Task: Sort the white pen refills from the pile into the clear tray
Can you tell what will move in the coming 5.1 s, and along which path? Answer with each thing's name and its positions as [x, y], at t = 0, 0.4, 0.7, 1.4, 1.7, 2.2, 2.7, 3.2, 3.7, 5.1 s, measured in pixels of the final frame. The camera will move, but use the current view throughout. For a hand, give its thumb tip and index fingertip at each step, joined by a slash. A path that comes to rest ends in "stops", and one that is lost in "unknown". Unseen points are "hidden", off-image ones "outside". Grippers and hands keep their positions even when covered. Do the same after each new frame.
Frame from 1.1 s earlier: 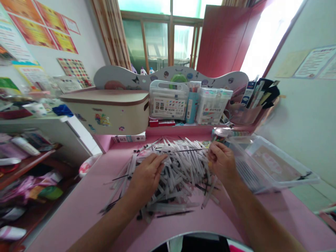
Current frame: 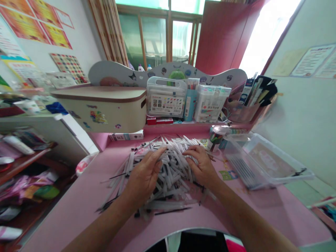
translucent white pen barrel: [165, 148] [166, 152] [167, 151] [168, 164] [169, 164] [172, 165] [172, 165] [171, 165] [171, 163] [165, 160]
left hand: [160, 162]/[167, 148] [162, 162]/[170, 153] [162, 163]/[170, 151] [165, 170]/[170, 165] [166, 170]/[172, 166] [167, 171]/[173, 168] [168, 171]/[174, 168] [167, 171]/[174, 167] [167, 171]/[172, 166] [163, 165]/[167, 161]
right hand: [187, 158]/[181, 155] [178, 164]/[173, 162] [179, 163]/[176, 164] [178, 165]/[178, 162] [177, 166]/[177, 163] [176, 166]/[177, 173] [178, 166]/[177, 172] [177, 167]/[175, 170] [179, 167]/[177, 169] [182, 166]/[175, 164]

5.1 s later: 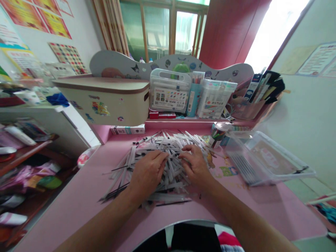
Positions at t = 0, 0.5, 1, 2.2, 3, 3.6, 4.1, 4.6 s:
translucent white pen barrel: [167, 154] [166, 153] [166, 155] [169, 156] [152, 148] [161, 151] [163, 152] [165, 153]
left hand: [165, 159]/[169, 156] [163, 159]/[167, 154] [165, 159]/[169, 155] [166, 162]/[171, 159] [152, 145]/[147, 144] [157, 146]/[152, 146] [159, 149]/[155, 147] [164, 151]/[159, 151]
right hand: [183, 161]/[177, 158] [185, 173]/[176, 168] [182, 170]/[171, 163] [189, 153]/[181, 150] [186, 153]/[185, 152] [185, 155]/[185, 155] stops

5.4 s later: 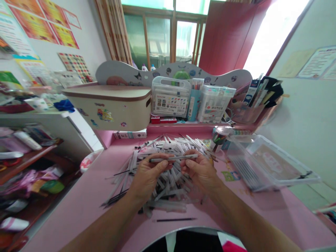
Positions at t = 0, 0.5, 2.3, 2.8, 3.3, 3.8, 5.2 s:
translucent white pen barrel: [173, 159] [248, 133] hidden hidden hidden hidden hidden
translucent white pen barrel: hidden hidden hidden hidden [173, 162] [173, 156] [160, 151]
left hand: [168, 161]/[167, 158] [167, 160]/[165, 151] [158, 154]/[157, 154] [161, 157]/[165, 158] [164, 162]/[168, 160] [167, 161]/[169, 157] [159, 157]/[163, 154]
right hand: [186, 162]/[187, 156] [252, 131]/[257, 127] [249, 134]/[250, 131] [181, 178]/[172, 177] [186, 168]/[181, 168] [182, 165]/[180, 158] [208, 149]/[212, 149]

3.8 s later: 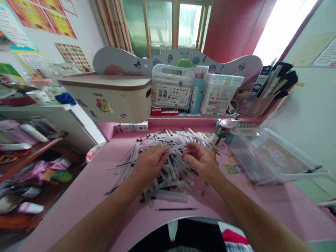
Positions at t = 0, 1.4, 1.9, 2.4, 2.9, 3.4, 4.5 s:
translucent white pen barrel: [174, 148] [161, 143] [165, 145] [165, 141] [166, 141] [167, 149] [178, 151]
thin black pen refill: hidden [194, 142] [187, 145] hidden hidden hidden hidden
left hand: [168, 153]/[170, 149] [160, 149]/[164, 146] [163, 150]/[166, 148] [161, 147]/[164, 144] [162, 149]/[165, 146] [165, 152]/[169, 148] [168, 156]/[173, 154]
right hand: [184, 157]/[182, 150] [211, 141]/[216, 142] [203, 143]/[207, 144] [184, 154]/[178, 154] [177, 158]/[173, 157] [182, 156]/[177, 156] [190, 149]/[187, 148]

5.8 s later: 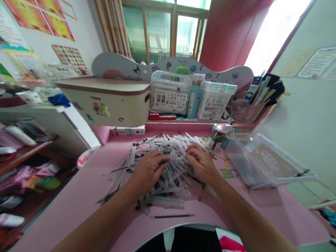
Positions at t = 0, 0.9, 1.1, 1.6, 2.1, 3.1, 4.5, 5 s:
translucent white pen barrel: [176, 159] [176, 159] [175, 158] [163, 152] [152, 145] [162, 156] [166, 158] [185, 153]
left hand: [166, 162]/[171, 161] [166, 162]/[170, 160] [166, 161]/[170, 160] [161, 156]/[164, 153] [161, 151]/[157, 145] [166, 154]/[161, 154] [170, 160]/[168, 159] [166, 156]/[167, 149]
right hand: [188, 156]/[187, 161] [187, 157]/[187, 162] [187, 156]/[187, 164] [185, 166]/[185, 168] [187, 184]/[187, 186] [187, 167]/[184, 170] [180, 168]/[179, 171] [196, 160]/[192, 156]

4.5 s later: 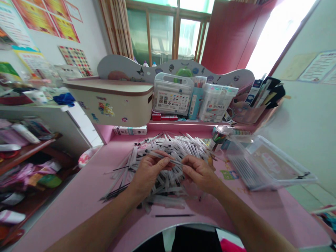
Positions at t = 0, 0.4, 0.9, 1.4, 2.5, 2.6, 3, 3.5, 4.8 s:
translucent white pen barrel: [168, 158] [187, 153] [273, 136] hidden hidden hidden hidden hidden hidden
translucent white pen barrel: hidden hidden hidden hidden hidden hidden hidden [169, 160] [148, 148]
left hand: [172, 159]/[170, 159] [168, 156]/[168, 149] [166, 155]/[165, 148] [167, 156]/[167, 151] [166, 157]/[166, 153] [166, 157]/[166, 154] [167, 157]/[166, 153] [169, 156]/[170, 156] [152, 144]/[152, 147]
right hand: [182, 168]/[180, 171] [197, 160]/[193, 156] [269, 130]/[268, 137] [256, 154]/[250, 148] [192, 158]/[194, 157] [189, 158]/[192, 157] [196, 155]/[196, 159] [184, 166]/[183, 163] [203, 157]/[199, 158]

